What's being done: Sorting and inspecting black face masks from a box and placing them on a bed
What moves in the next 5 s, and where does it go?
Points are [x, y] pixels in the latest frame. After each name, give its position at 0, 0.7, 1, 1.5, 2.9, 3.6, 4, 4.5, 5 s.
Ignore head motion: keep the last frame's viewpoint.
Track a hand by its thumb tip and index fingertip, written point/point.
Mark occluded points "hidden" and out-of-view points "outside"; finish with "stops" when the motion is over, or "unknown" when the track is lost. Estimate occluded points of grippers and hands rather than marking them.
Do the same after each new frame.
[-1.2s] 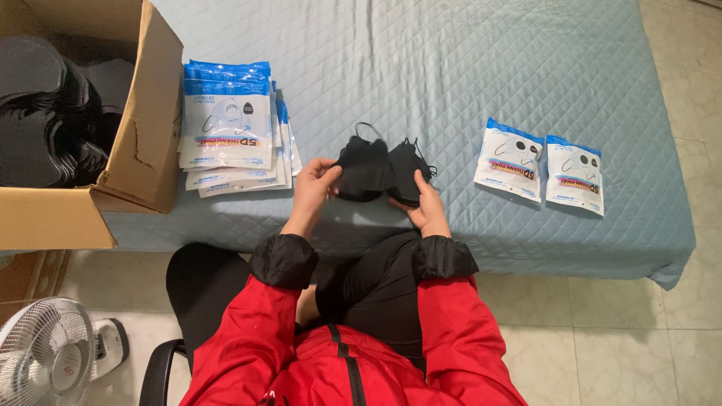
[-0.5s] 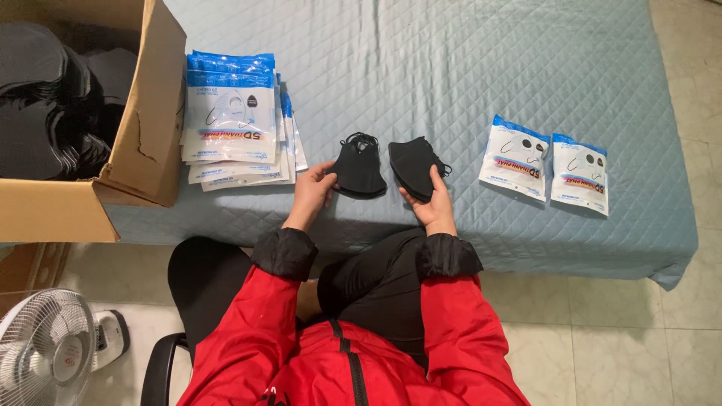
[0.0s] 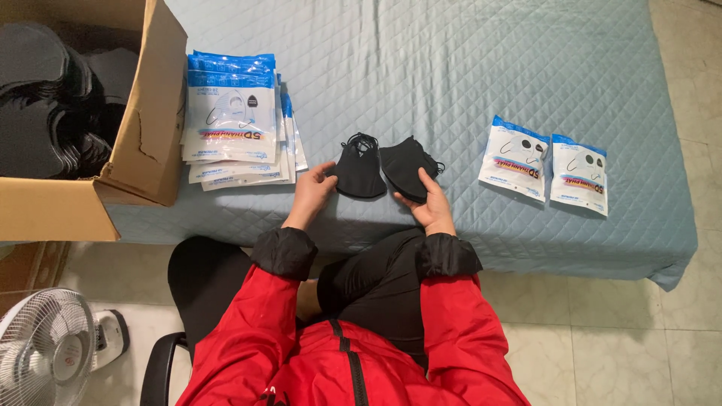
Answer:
black face mask: hidden [387, 172] [388, 173] [388, 173] [357, 168] [369, 172] stops
black face mask: hidden hidden hidden hidden hidden hidden hidden [387, 161] [360, 143]
left hand: [335, 180]/[334, 164] [365, 184]/[355, 163] [368, 183]/[360, 172] [364, 183]/[360, 166] [331, 179]/[330, 164] [357, 159]/[361, 155] [353, 133]/[356, 128] [363, 164]/[356, 153] [335, 152]/[332, 146]
right hand: [420, 167]/[412, 170] [399, 178]/[396, 172] [397, 178]/[394, 173] [398, 178]/[394, 173] [423, 165]/[421, 170] [416, 160]/[402, 161] [412, 160]/[398, 159] [399, 168]/[395, 163] [423, 160]/[414, 163]

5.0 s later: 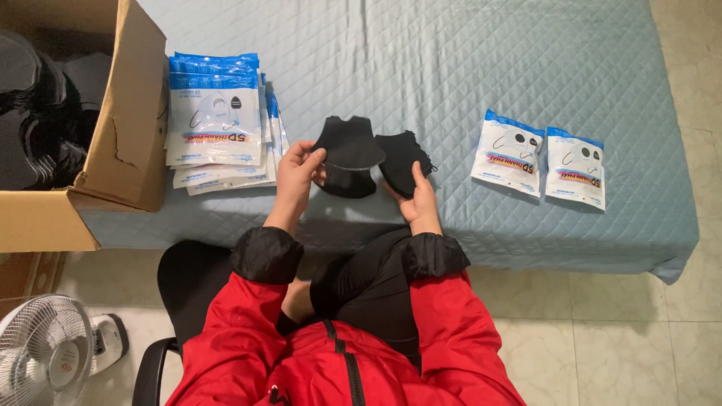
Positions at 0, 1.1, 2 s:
black face mask: [349, 143] [348, 172] [348, 172]
left hand: [324, 154]/[321, 147] [322, 174]/[317, 160] [346, 204]/[319, 160]

